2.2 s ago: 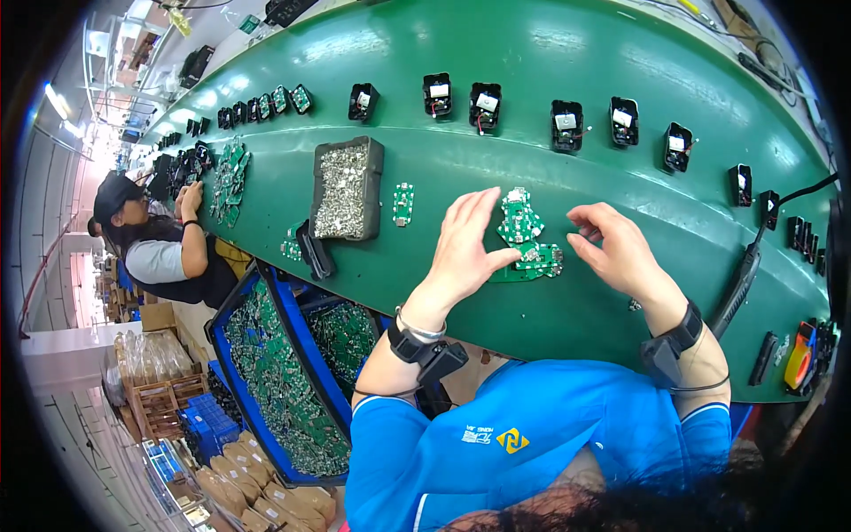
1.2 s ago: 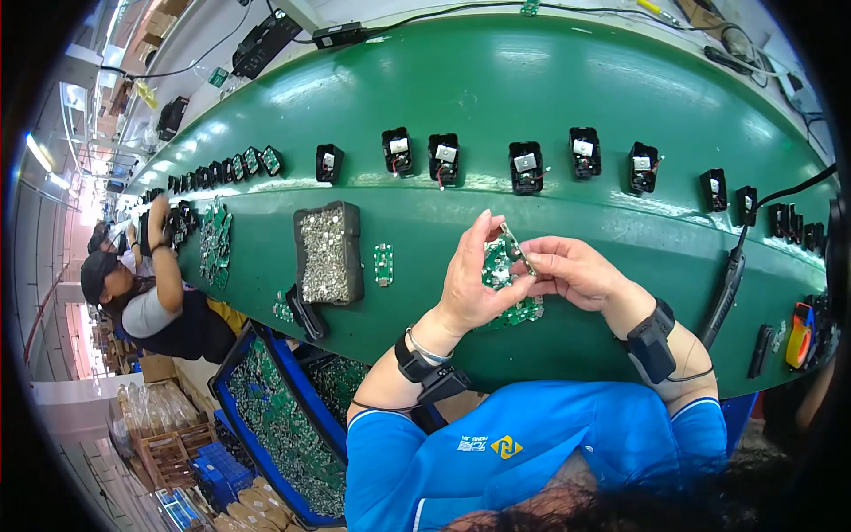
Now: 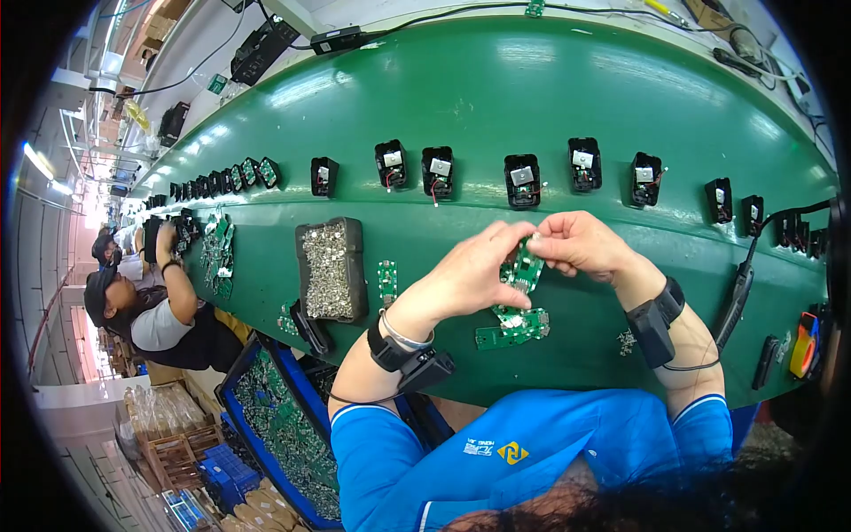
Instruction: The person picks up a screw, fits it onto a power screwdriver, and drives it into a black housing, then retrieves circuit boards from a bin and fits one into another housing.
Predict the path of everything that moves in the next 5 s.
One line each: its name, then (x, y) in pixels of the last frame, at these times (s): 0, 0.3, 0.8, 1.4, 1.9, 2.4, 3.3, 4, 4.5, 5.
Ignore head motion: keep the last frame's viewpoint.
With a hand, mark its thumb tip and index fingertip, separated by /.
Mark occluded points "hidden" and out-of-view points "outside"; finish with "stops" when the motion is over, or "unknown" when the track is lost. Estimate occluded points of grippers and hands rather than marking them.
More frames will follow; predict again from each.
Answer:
green circuit board: (524, 265) (540, 179) (542, 187) (538, 183) (513, 185) (513, 181) (513, 174) stops
left hand: (522, 301)/(532, 230) (543, 213)/(531, 147) (545, 220)/(533, 163) (541, 215)/(526, 163) (516, 218)/(511, 159) (517, 215)/(506, 153) (516, 206)/(507, 147) (507, 201)/(497, 154) (507, 204)/(499, 156) (507, 192)/(505, 155)
right hand: (531, 249)/(539, 252) (579, 194)/(573, 203) (562, 205)/(558, 183) (559, 199)/(557, 181) (525, 193)/(527, 177) (555, 203)/(552, 177) (537, 230)/(538, 184) (538, 227)/(534, 173) (536, 224)/(527, 173) (545, 228)/(547, 180)

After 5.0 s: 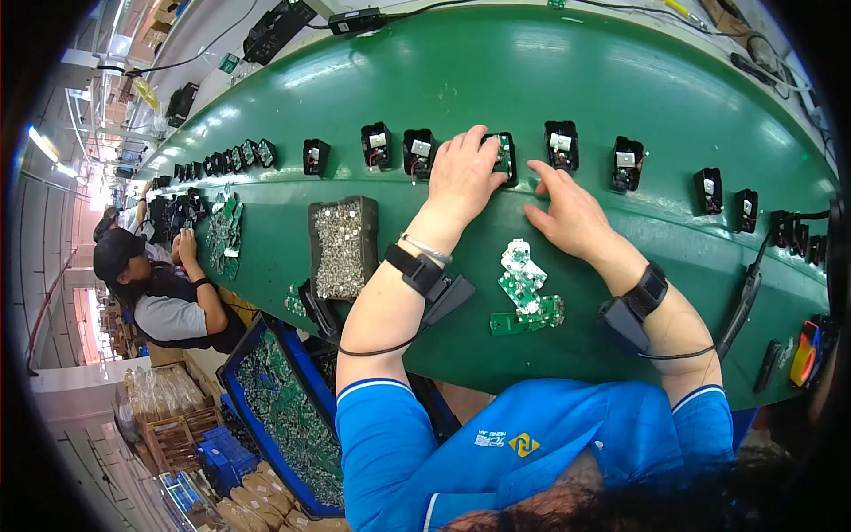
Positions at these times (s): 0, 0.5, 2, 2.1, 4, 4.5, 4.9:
green circuit board: hidden (529, 269) (570, 262) (570, 264) (544, 158) (552, 155) (551, 156)
left hand: (499, 177)/(497, 142) (502, 181)/(495, 157) (562, 273)/(563, 217) (561, 284)/(573, 227) (542, 190)/(540, 135) (548, 185)/(550, 131) (549, 183)/(549, 131)
right hand: (535, 210)/(537, 165) (560, 249)/(560, 219) (578, 252)/(573, 247) (579, 254)/(575, 249) unknown

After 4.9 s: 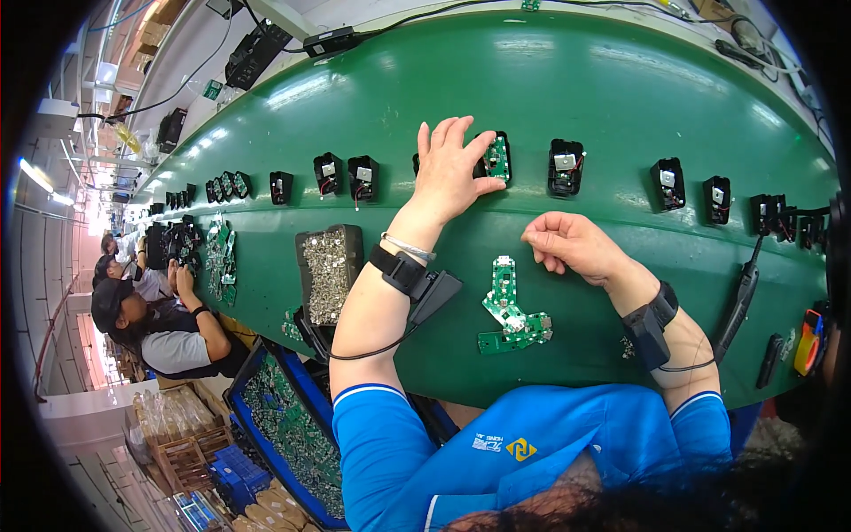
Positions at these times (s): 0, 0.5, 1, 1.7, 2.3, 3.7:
green circuit board: (504, 278) (504, 278) (504, 278) (538, 291) (550, 267) (575, 155)
left hand: (497, 187)/(490, 133) (493, 178)/(491, 134) (488, 180)/(481, 146) (533, 274)/(536, 237) (540, 280)/(553, 254) (573, 179)/(569, 104)

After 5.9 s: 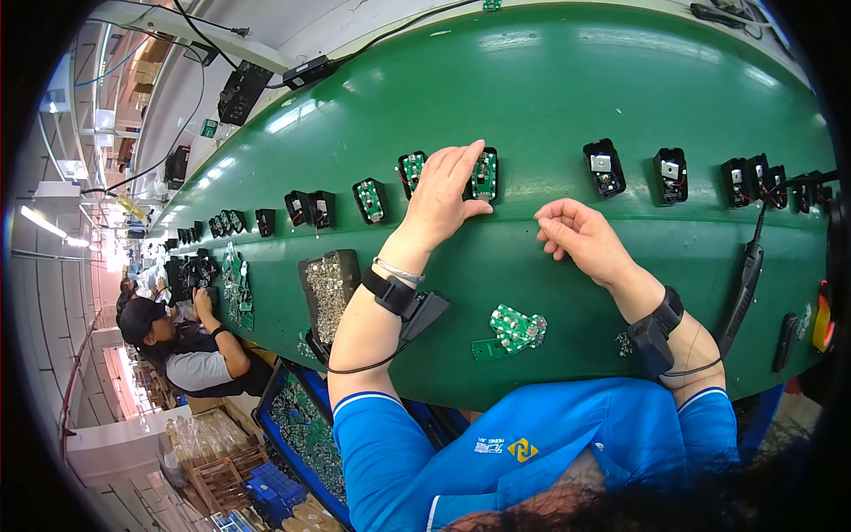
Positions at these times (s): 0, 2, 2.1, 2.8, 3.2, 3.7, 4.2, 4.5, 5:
green circuit board: (508, 323) (508, 323) (508, 323) (545, 322) (563, 276) (561, 283) (595, 179) stops
green circuit board: hidden hidden hidden (560, 330) (583, 296) (577, 295) (601, 284) stops
left hand: (484, 207)/(481, 142) (474, 192)/(454, 150) (482, 212)/(463, 165) (549, 337)/(545, 278) (567, 304)/(566, 235) (569, 305)/(572, 234) (604, 208)/(579, 120) (609, 208)/(588, 119) (600, 207)/(593, 126)

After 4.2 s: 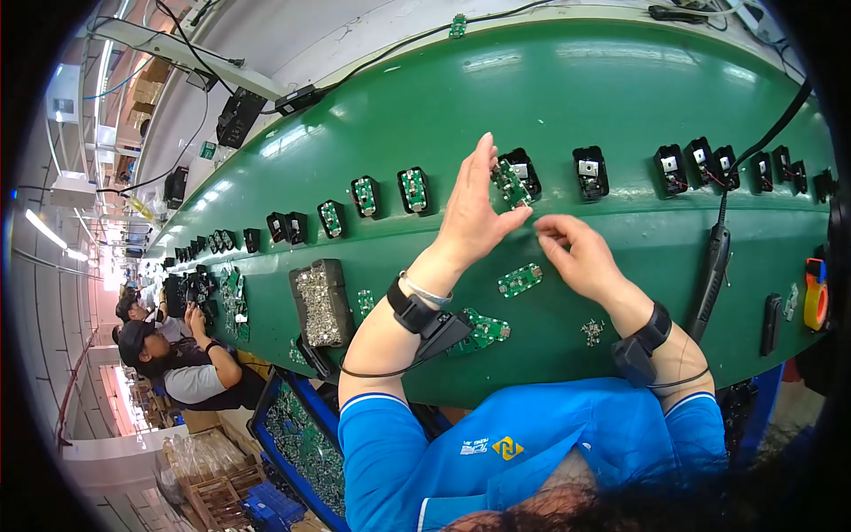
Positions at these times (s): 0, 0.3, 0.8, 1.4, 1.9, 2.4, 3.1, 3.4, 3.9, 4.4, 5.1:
black power screwdriver: (711, 277) (711, 277) (711, 277) (711, 277) (714, 284) (723, 284) (722, 284) (760, 298) (763, 282) (765, 261) (758, 261)
left hand: (522, 210)/(485, 136) (530, 209)/(500, 133) (526, 210)/(506, 139) (525, 202)/(518, 144) (521, 203)/(515, 152) (512, 196)/(493, 156) (672, 365)/(667, 316) (616, 320)/(620, 298) (631, 319)/(633, 315) (609, 293)/(618, 290) (617, 283)/(627, 285)
right hand: (546, 243)/(541, 228) (554, 224)/(551, 213) (557, 217)/(551, 207) (579, 222)/(574, 208) (712, 275)/(741, 254) (724, 270)/(738, 251) (730, 290)/(720, 235) (765, 295)/(760, 245) (767, 277)/(764, 232) (797, 267)/(793, 194) (773, 275)/(772, 189)

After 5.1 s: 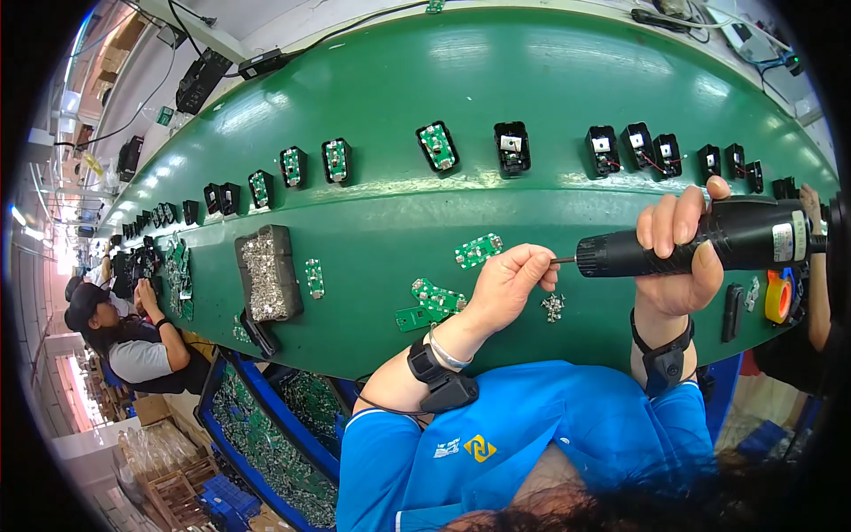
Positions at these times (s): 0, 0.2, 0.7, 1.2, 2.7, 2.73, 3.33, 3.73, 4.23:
black power screwdriver: (694, 239) (693, 223) (618, 110) (571, 97) (537, 98) (534, 98) (525, 99) (687, 206) (721, 256)
small silver screw: (553, 261) (555, 246) (513, 135) (493, 131) hidden hidden hidden hidden hidden
left hand: (543, 256)/(555, 259) (542, 250)/(547, 236) (513, 186)/(502, 117) (520, 176)/(511, 125) (517, 179)/(508, 129) (517, 179)/(508, 130) (507, 182)/(503, 132) (533, 269)/(541, 247) (553, 313)/(557, 305)
right hand: (710, 252)/(713, 168) (714, 235)/(715, 153) (636, 109)/(640, 62) (589, 99)/(593, 54) (551, 111)/(557, 67) (548, 112)/(554, 69) (519, 107)/(531, 68) (700, 201)/(698, 154) (721, 262)/(726, 213)

